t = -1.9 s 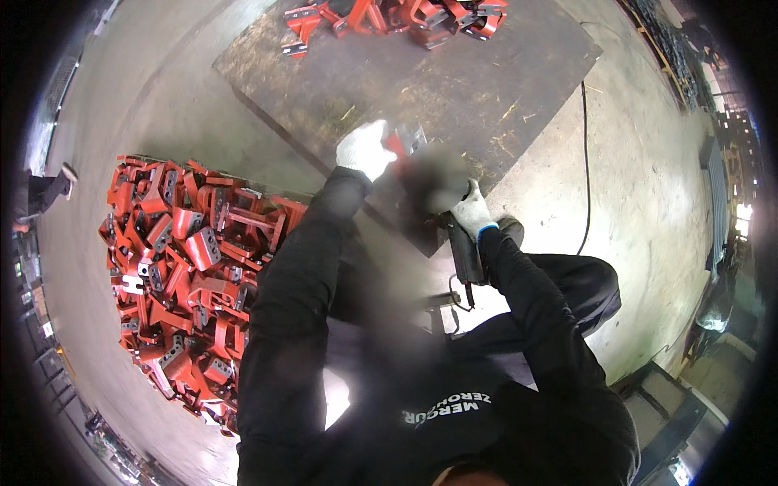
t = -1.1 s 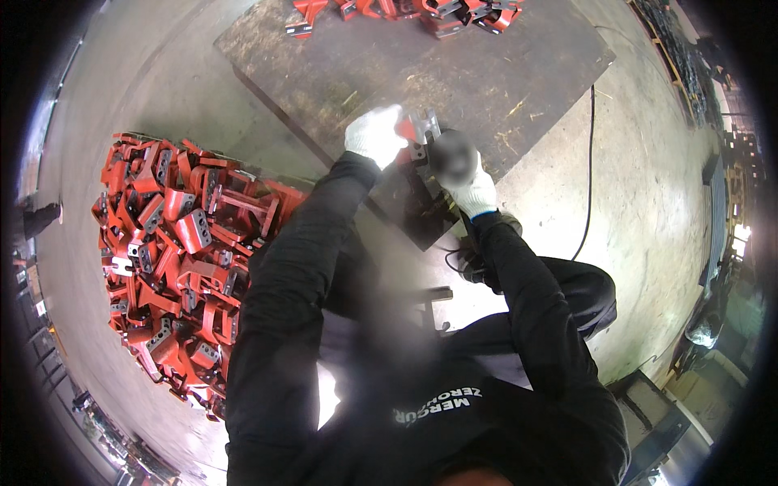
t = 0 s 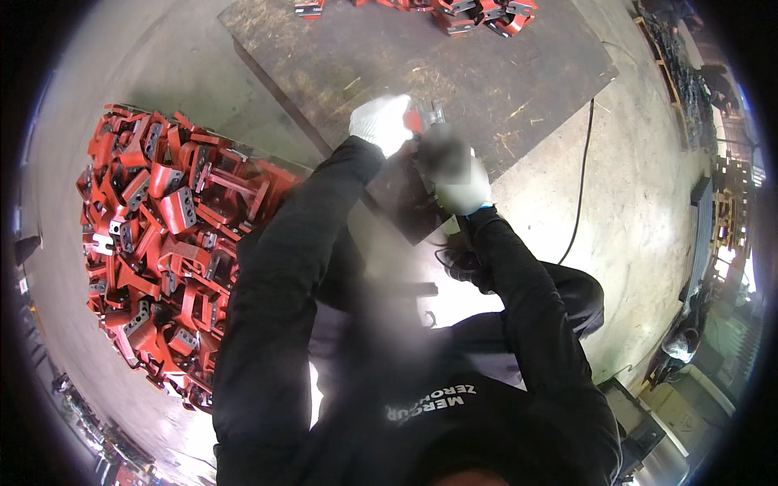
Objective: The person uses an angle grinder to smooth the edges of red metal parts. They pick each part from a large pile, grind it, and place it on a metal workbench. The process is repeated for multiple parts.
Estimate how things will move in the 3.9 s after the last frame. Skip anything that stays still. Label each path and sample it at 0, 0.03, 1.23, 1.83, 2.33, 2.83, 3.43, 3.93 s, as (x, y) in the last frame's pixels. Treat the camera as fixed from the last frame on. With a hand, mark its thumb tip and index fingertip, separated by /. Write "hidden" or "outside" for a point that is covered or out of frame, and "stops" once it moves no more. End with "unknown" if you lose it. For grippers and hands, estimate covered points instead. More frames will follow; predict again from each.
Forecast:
black angle grinder: (457, 194) (454, 194) (437, 149) (446, 181) (563, 182) (586, 187) (565, 174) (560, 170)
red metal bracket: (419, 123) (420, 122) (412, 124) (411, 125) (420, 117) outside hidden hidden
left hand: (407, 130)/(402, 105) (407, 130)/(402, 105) (403, 132)/(399, 107) (401, 133)/(394, 100) (416, 121)/(408, 111) outside (173, 350)/(172, 352) (179, 351)/(169, 356)
right hand: (431, 175)/(453, 145) (429, 176)/(451, 146) (426, 133)/(446, 108) (430, 173)/(448, 138) (576, 142)/(575, 145) (605, 146)/(593, 145) (580, 133)/(572, 126) (576, 126)/(570, 121)

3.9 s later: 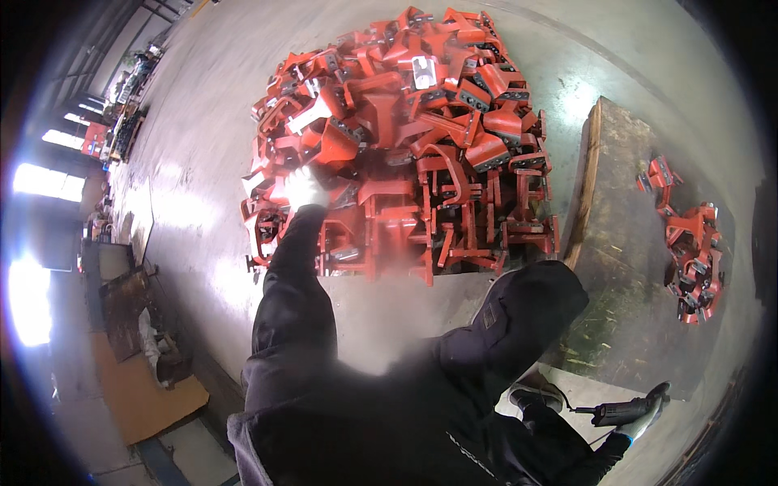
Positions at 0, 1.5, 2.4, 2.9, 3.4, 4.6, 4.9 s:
black angle grinder: (627, 411) (617, 388) stops
red metal bracket: (331, 193) (627, 277) (634, 273) (632, 278) (633, 277) (625, 283) (633, 276)
left hand: (319, 182)/(308, 170) (621, 282)/(632, 270) (631, 278)/(642, 264) (629, 284)/(644, 266) (629, 283)/(645, 266) (622, 291)/(638, 274) (629, 285)/(645, 266)
right hand: (659, 398)/(658, 393) (646, 369)/(648, 371) (640, 369)/(640, 358) (639, 358)/(646, 352) (635, 361)/(642, 352) stops

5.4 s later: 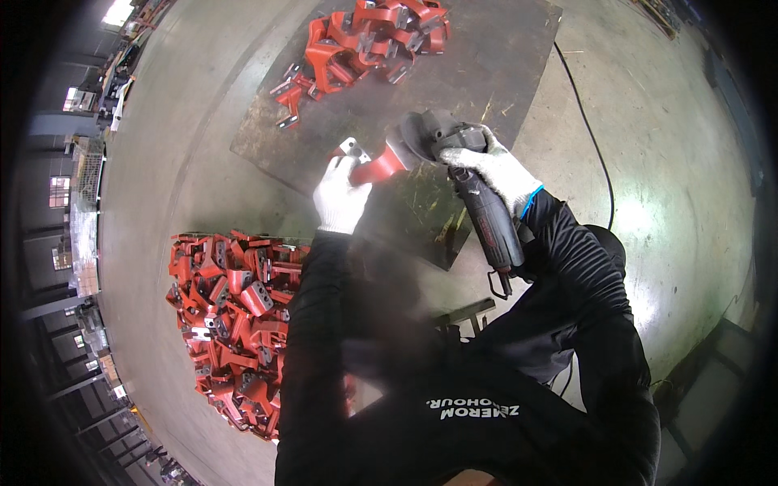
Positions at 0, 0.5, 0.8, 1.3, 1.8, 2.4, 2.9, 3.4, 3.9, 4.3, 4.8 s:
black angle grinder: (474, 197) (483, 202) (477, 191) (480, 196) (464, 166) (452, 157) (453, 155) (457, 154) (483, 182) (483, 179) (462, 186)
red metal bracket: (377, 165) (355, 157) (398, 189) (405, 188) (410, 170) (423, 178) (431, 182) (429, 179) (415, 181) (371, 158) (371, 165)
left hand: (371, 176)/(354, 158) (355, 166)/(333, 157) (388, 184)/(387, 180) (392, 190)/(394, 177) (385, 173)/(403, 166) (392, 175)/(412, 167) (397, 171)/(419, 170) (395, 174)/(416, 169) (392, 183)/(400, 174) (351, 153)/(358, 153) (357, 157)/(359, 156)
right hand: (450, 156)/(459, 134) (452, 161)/(463, 139) (448, 155)/(469, 121) (452, 158)/(472, 131) (447, 172)/(462, 123) (442, 174)/(448, 125) (448, 174)/(452, 127) (448, 174)/(456, 123) (451, 160)/(476, 122) (450, 169)/(474, 117) (433, 198)/(449, 137)

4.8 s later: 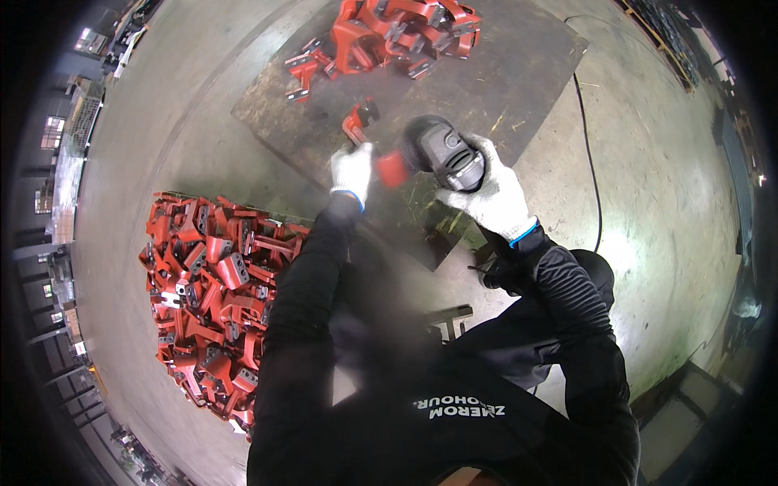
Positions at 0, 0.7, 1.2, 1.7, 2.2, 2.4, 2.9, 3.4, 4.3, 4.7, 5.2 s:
black angle grinder: (472, 188) (480, 213) (470, 190) (459, 181) (469, 191) (473, 189) (482, 181) (492, 196) (431, 177) (443, 202) (458, 237)
red metal bracket: (378, 153) (382, 155) (383, 148) (391, 150) (374, 137) (366, 132) (370, 144) (404, 163) (390, 180) (391, 178) (390, 171)
left hand: (366, 142)/(367, 142) (352, 140)/(366, 139) (360, 139)/(371, 140) (372, 141)/(386, 141) (347, 137)/(362, 138) (342, 135)/(358, 136) (347, 139)/(364, 141) (396, 168)/(384, 155) (382, 186)/(371, 170) (384, 184)/(373, 166) (385, 180)/(375, 161)
right hand: (442, 195)/(467, 140) (454, 180)/(467, 147) (437, 177)/(468, 134) (426, 181)/(457, 134) (440, 190)/(469, 145) (444, 189)/(473, 142) (450, 177)/(480, 129) (465, 178)/(492, 144) (390, 173)/(398, 142) (403, 173)/(423, 153) (432, 215)/(452, 191)

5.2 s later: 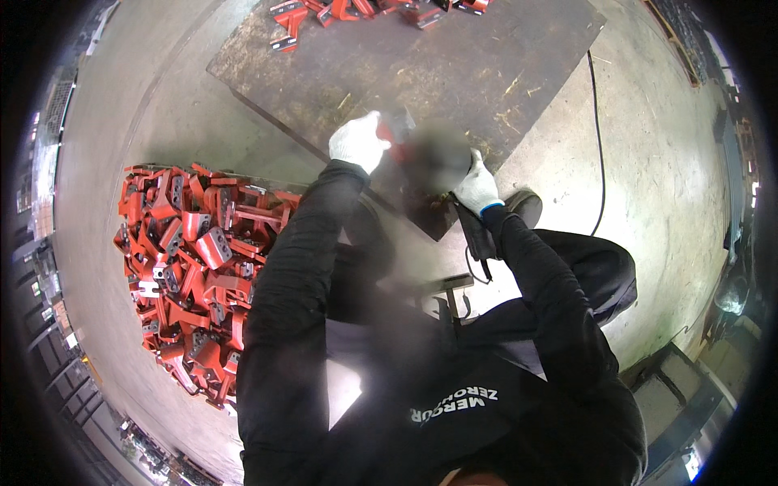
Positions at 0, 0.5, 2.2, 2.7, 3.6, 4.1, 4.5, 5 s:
black angle grinder: (464, 207) (456, 185) (429, 165) (422, 145) (432, 154) (436, 157) (542, 158) (572, 149)
red metal bracket: (393, 131) (402, 131) (387, 137) (386, 137) (390, 136) (390, 138) (395, 139) outside
left hand: (386, 142)/(375, 119) (397, 139)/(385, 117) (381, 150)/(369, 120) (376, 147)/(370, 126) (385, 142)/(374, 123) (384, 141)/(370, 120) (389, 146)/(373, 127) outside
right hand: (437, 181)/(458, 156) (443, 180)/(448, 170) (419, 171)/(429, 147) (412, 153)/(417, 115) (420, 151)/(433, 129) (430, 171)/(444, 132) (542, 106)/(549, 107) (576, 107)/(568, 114)

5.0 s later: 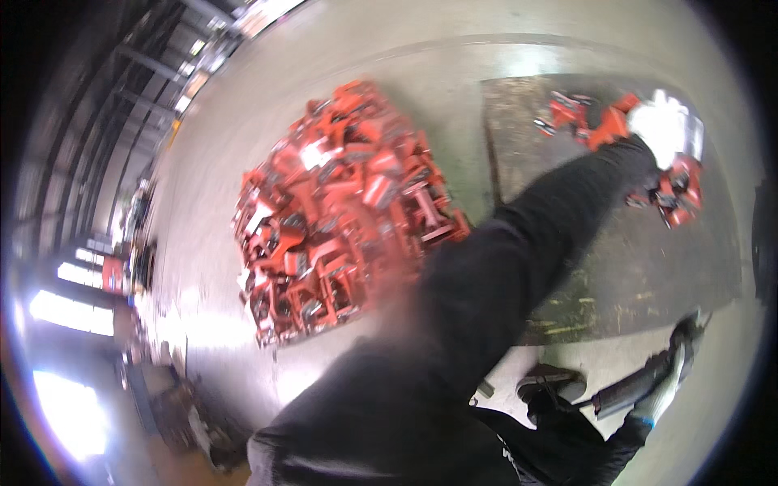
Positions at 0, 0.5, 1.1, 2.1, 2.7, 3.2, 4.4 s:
black angle grinder: (650, 374) (652, 362) (647, 352) (627, 354) (638, 336) (624, 335) (590, 362)
red H-shaped metal part: hidden hidden (355, 317) (566, 135) stops
red metal bracket: hidden hidden hidden (297, 230) (415, 138) (570, 218) (599, 214)
left hand: (668, 138)/(663, 120) (366, 264)/(364, 250) (326, 320)/(318, 321) (312, 226)/(311, 231) (424, 157)/(417, 149) (559, 225)/(568, 202) (575, 221)/(581, 201)
right hand: (677, 348)/(669, 349) (678, 326)/(676, 324) (673, 316)/(672, 313) (653, 309)/(658, 302) (656, 309)/(656, 307) (633, 308)/(657, 304) (607, 320)/(625, 306)

